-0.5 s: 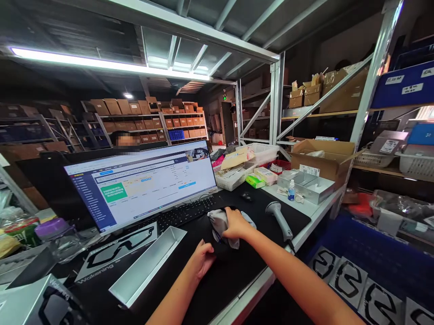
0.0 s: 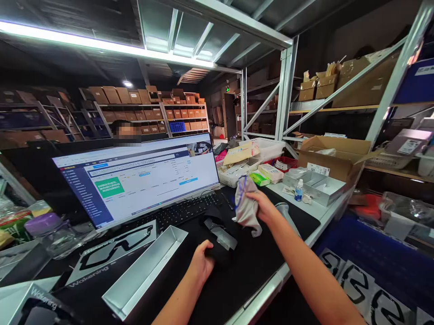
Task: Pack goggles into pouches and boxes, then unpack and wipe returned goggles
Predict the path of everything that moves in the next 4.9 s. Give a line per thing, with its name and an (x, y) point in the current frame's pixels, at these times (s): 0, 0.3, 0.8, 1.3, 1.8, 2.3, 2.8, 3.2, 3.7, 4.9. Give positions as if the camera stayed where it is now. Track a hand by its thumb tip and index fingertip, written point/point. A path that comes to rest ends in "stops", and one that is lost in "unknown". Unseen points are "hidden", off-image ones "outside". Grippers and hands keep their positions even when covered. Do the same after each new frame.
black zip goggle case: (218, 242) (213, 236) (212, 237) (216, 230) (215, 230) (214, 234) (187, 220) (212, 218) (267, 173) (278, 189)
gray drawstring pouch: (246, 206) (251, 224) (248, 218) (248, 218) (248, 218) (248, 218) (248, 218) (248, 218) (248, 218) (234, 235)
white protective sleeve strip: (223, 237) (223, 237) (213, 225) (221, 236) (215, 221) (236, 197) (224, 233) (225, 234) (227, 235) hidden
left hand: (213, 245)/(208, 241) (207, 236)/(207, 232) (210, 241)/(206, 242) (216, 243)/(211, 241) (211, 238)/(207, 239) (206, 231)/(205, 230) (172, 224)/(179, 214) (199, 223)/(203, 216) (226, 236)/(231, 231) (224, 226)/(227, 216)
right hand: (245, 195)/(241, 190) (244, 215)/(242, 205) (219, 239)/(214, 222) (224, 245)/(222, 238) (223, 230)/(222, 232) (237, 204)/(237, 206) (213, 233)/(214, 216) (222, 216)/(217, 198) (275, 175)/(273, 172) (241, 216)/(232, 215)

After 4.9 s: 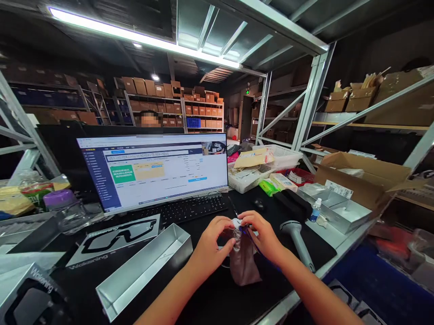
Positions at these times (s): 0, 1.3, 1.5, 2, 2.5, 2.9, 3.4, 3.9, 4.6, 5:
gray drawstring pouch: (243, 255) (186, 288) (183, 303) (191, 308) (217, 297) (203, 295) (201, 285) (194, 292) (199, 288) (199, 288)
clear-lens goggles: hidden hidden hidden hidden hidden hidden hidden (226, 210) (213, 227) (245, 191)
left hand: (230, 239)/(235, 228) (175, 301)/(189, 284) (164, 315)/(174, 306) outside outside/(176, 307) (173, 312)/(178, 308) (171, 309)/(166, 314) (180, 298)/(173, 270) (196, 237)/(193, 248) (233, 243)/(228, 234)
right hand: (250, 230)/(240, 228) (212, 265)/(198, 279) (207, 274)/(204, 294) (213, 307)/(214, 318) (234, 283)/(225, 291) (224, 286)/(213, 278) (239, 256)/(240, 258) (245, 218)/(243, 217) (233, 221)/(231, 230) (267, 202)/(262, 205)

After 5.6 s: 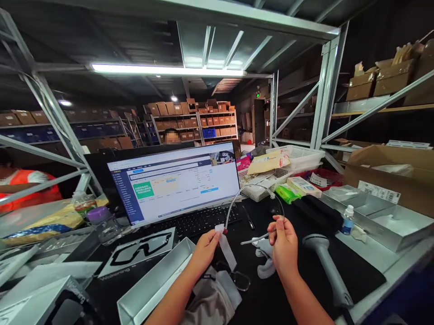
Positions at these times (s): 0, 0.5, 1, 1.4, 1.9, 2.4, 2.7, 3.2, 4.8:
gray drawstring pouch: (214, 300) (214, 300) (214, 300) (214, 300) (214, 300) (214, 300) (214, 300) outside (242, 275)
clear-lens goggles: (256, 195) (253, 205) (246, 207) (232, 217) (218, 239) (210, 264) (228, 249) (242, 235) hidden
white protective sleeve strip: (226, 247) (226, 266) (216, 260) (203, 267) (199, 288) (217, 275) (229, 255) (241, 240) hidden
left hand: (224, 231)/(230, 234) (219, 246)/(223, 244) (212, 244)/(218, 249) (203, 239)/(208, 243) (190, 260)/(196, 259) (184, 289)/(192, 288) (195, 287)/(194, 280) (231, 291)/(228, 299) (244, 295)/(247, 306)
right hand: (280, 217)/(274, 218) (275, 228)/(270, 230) (269, 228)/(265, 230) (255, 233)/(252, 237) (241, 244)/(240, 249) (227, 266)/(233, 270) (241, 248)/(243, 244) (255, 231)/(257, 228) unknown

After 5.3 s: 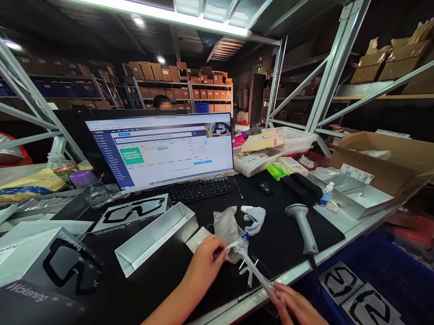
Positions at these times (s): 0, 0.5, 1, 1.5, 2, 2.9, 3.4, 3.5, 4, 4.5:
gray drawstring pouch: (229, 231) (229, 231) (228, 225) (226, 224) (219, 223) (220, 223) (213, 240) (210, 241) (208, 240) (213, 237)
clear-lens goggles: hidden hidden (249, 253) (241, 256) (230, 259) (229, 241) hidden hidden hidden hidden
white protective sleeve strip: hidden hidden (253, 265) (242, 254) (230, 253) hidden hidden hidden hidden hidden
left hand: (225, 251)/(227, 257) (230, 252)/(228, 258) (232, 248)/(230, 257) (226, 245)/(226, 253) (222, 238)/(222, 247) (226, 235)/(223, 246) (209, 256)/(205, 250) (212, 260)/(209, 259) (203, 255)/(205, 261) (209, 267)/(205, 251)

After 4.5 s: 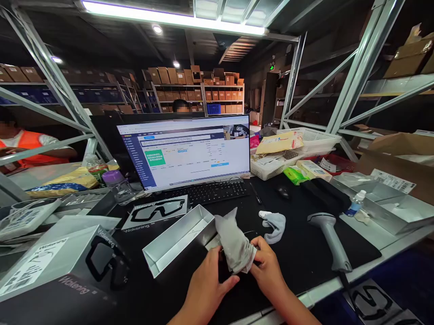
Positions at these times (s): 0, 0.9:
gray drawstring pouch: (235, 242) (243, 250)
left hand: (230, 273)/(225, 256) (215, 303)/(201, 324)
right hand: (244, 259)/(242, 270) (278, 229)/(279, 229)

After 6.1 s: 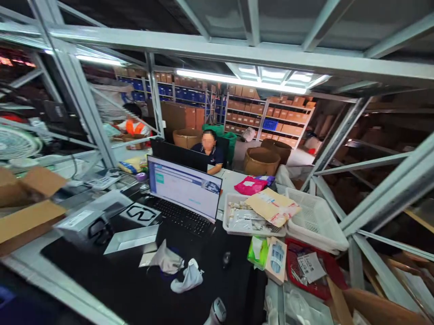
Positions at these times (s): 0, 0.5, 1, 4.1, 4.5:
gray drawstring pouch: (166, 259) (166, 259) (166, 259) (173, 218) (148, 219)
black zip goggle case: hidden hidden outside (124, 268) (126, 260)

